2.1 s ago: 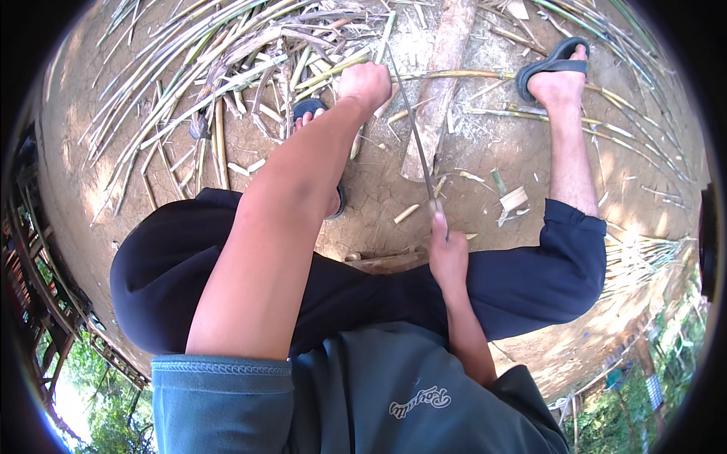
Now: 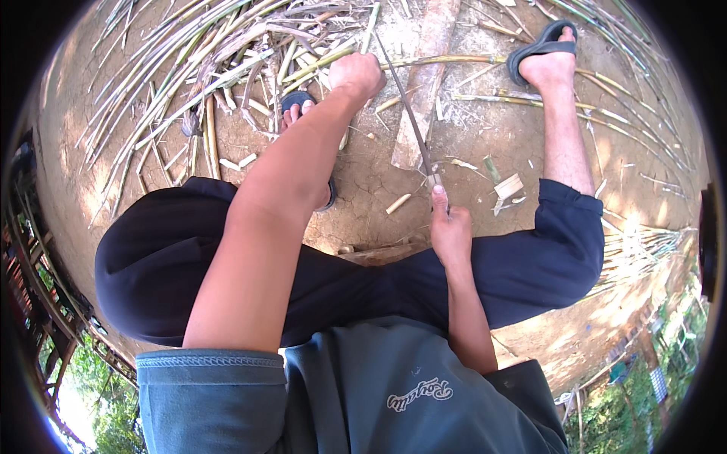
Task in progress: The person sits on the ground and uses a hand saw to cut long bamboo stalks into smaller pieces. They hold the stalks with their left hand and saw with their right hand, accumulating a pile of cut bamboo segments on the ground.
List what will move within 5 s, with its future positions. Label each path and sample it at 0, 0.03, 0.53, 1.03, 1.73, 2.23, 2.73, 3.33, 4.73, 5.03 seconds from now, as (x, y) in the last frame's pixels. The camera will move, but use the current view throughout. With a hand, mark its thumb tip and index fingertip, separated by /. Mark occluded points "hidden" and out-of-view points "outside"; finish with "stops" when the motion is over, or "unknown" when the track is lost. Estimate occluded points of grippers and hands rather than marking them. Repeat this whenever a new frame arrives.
hand saw with wooden handle: (419, 138) (419, 139) (415, 136) (413, 125) (405, 130) (401, 95) (402, 102) (413, 145) (411, 141) (404, 116)
flat wooden log: (426, 77) (426, 77) (426, 77) (441, 66) (435, 74) stops
left hand: (369, 70)/(362, 72) (370, 70)/(361, 72) (393, 131)/(379, 117) (413, 163)/(407, 155) (366, 57)/(359, 56) (366, 60)/(362, 62) (367, 64)/(359, 64) (366, 63)/(357, 62) (361, 58)/(359, 61) (359, 59)/(356, 62)
right hand: (433, 183)/(437, 224) (433, 183)/(437, 224) (428, 175)/(433, 210) (433, 171)/(434, 210) (421, 177)/(422, 218) (418, 136)/(421, 178) (416, 142)/(417, 173) (426, 187)/(425, 213) (419, 168)/(422, 199) (417, 159)/(421, 185)

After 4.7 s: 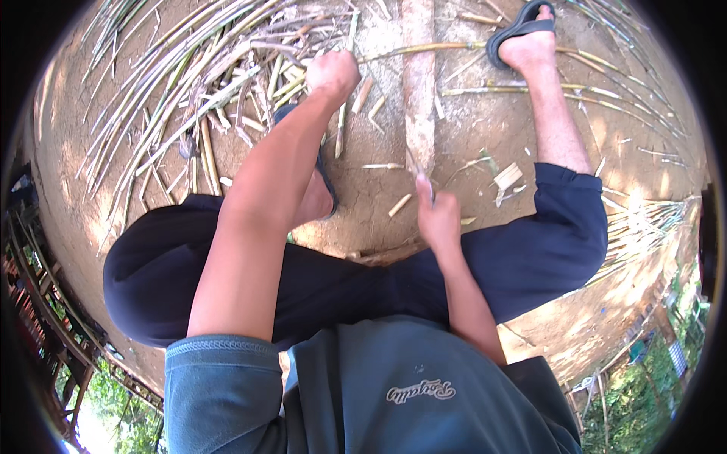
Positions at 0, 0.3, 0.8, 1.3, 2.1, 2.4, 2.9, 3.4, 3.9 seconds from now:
hand saw with wooden handle: (404, 142) (395, 119) (408, 148) (424, 163) (420, 148) (405, 137) (406, 131) (406, 135) (404, 125)
yellow-green bamboo stalk: (466, 45) (462, 43) (467, 46) (468, 44) (478, 46) (478, 47) (483, 47) (484, 46) (477, 44)
left hand: (347, 66)/(346, 69) (346, 67)/(343, 71) (348, 64)/(345, 67) (351, 65)/(341, 61) (349, 64)/(338, 56) (343, 61)/(332, 55) (336, 56)/(326, 57) (343, 58)/(331, 60) (337, 58)/(330, 61)
right hand: (415, 168)/(421, 198) (411, 159)/(419, 185) (423, 183)/(430, 211) (446, 234)/(451, 257) (457, 197)/(438, 189) (439, 172)/(428, 170) (437, 166)/(428, 172) (439, 160)/(425, 166) (441, 155)/(425, 159)

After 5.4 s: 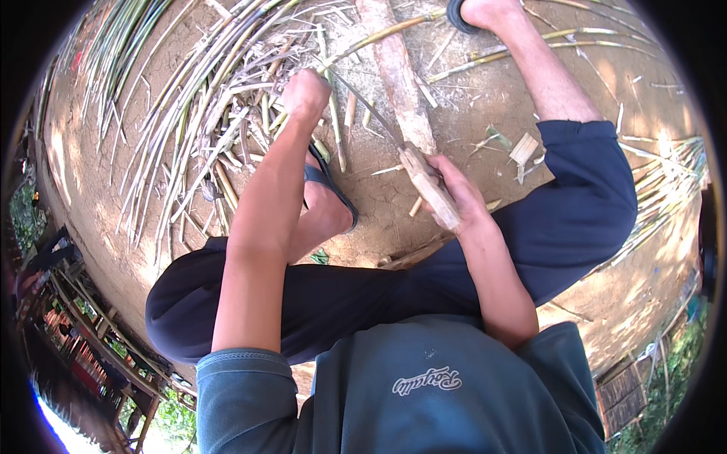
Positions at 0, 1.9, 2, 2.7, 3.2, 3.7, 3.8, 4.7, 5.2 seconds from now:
hand saw with wooden handle: (392, 136) (598, 210) (590, 189) (526, 133) (548, 155) (643, 209) (639, 209) (606, 192) (572, 157)
yellow-green bamboo stalk: (426, 18) (551, 39) stops
long tan bamboo stalk: hidden hidden hidden outside outside outside (369, 5) (407, 7) (413, 21)
left hand: (319, 79)/(313, 83) outside outside (220, 73)/(204, 67) (215, 30)/(198, 42) outside (511, 21)/outside (247, 88)/(238, 78) (372, 39)/(347, 0)
right hand: (429, 143)/(416, 152) (577, 308)/(577, 268) (573, 298)/(573, 259) (546, 232)/(542, 201) (552, 258)/(555, 217) (572, 321)/(575, 280) (568, 324)/(571, 283) (565, 299)/(567, 252) (549, 297)/(563, 241)

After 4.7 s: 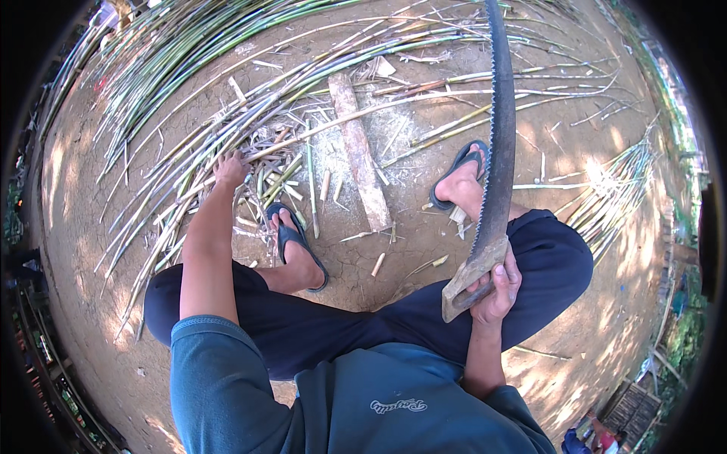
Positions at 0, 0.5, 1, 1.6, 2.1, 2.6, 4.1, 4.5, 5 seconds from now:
hand saw with wooden handle: (499, 182) (467, 168) (423, 204) (370, 207) (355, 200) (360, 210) (358, 205) (343, 169) (345, 171)
long tan bamboo stalk: (369, 110) (372, 117) (379, 132) (396, 146) (392, 144) (393, 143) (386, 140) (388, 138) (386, 134)
left hand: (246, 164)/(240, 155) (345, 130)/(332, 101) (275, 175)/(272, 170) (329, 180)/(321, 181) (327, 175)/(319, 173) (331, 172)/(320, 173) (325, 167)/(323, 169) stops
right hand: (499, 265)/(489, 237) (484, 264)/(483, 230) (456, 273)/(465, 241) (392, 253)/(400, 231) (366, 238)/(376, 217) (374, 241)/(380, 235) (374, 233)/(376, 230) (357, 200)/(362, 204) (358, 201)/(362, 207)

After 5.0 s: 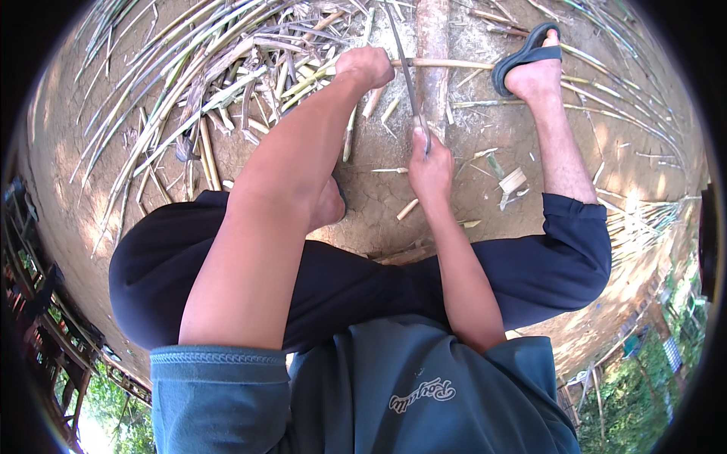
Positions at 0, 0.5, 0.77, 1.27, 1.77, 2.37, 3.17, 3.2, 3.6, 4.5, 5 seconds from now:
hand saw with wooden handle: (411, 93) (415, 104) (417, 124) (418, 117) (411, 90) (411, 103) (422, 128) (424, 129) (425, 129) (434, 149) (432, 148)
left hand: (383, 70)/(374, 69) (382, 69)/(375, 68) (382, 67)/(373, 67) (379, 64)/(375, 68) (383, 60)/(377, 65) (384, 78)/(382, 72) (381, 82)/(374, 82) stops
right hand: (419, 139)/(418, 144) (421, 150)/(422, 151) (424, 169)/(425, 166) (427, 166)/(425, 174) (423, 132)/(420, 141) (417, 144)/(427, 136) (433, 169)/(442, 144) (434, 172)/(443, 146) (438, 180)/(447, 155) (446, 198)/(455, 174) (446, 194)/(455, 170)

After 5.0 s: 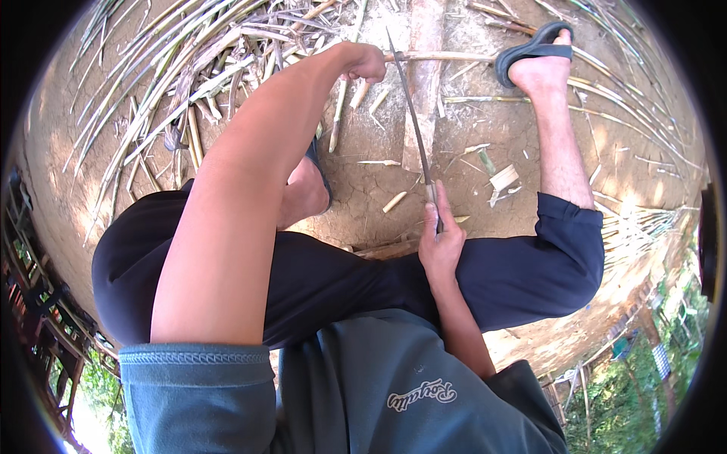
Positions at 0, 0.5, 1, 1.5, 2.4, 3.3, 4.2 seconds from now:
hand saw with wooden handle: (419, 142) (419, 131) (418, 118) (410, 84) (413, 92) (422, 110) (412, 116)
left hand: (371, 77)/(365, 75) (368, 78)/(364, 75) (367, 77)/(362, 75) (367, 78)/(363, 78) (372, 77)/(367, 76) (370, 61)/(367, 59) (371, 73)/(364, 72)
right hand: (431, 189)/(442, 165) (426, 175)/(436, 150) (428, 165)/(438, 141) (422, 131)/(431, 111) (425, 137)/(434, 117) (429, 157)/(437, 136) (422, 161)/(431, 138)

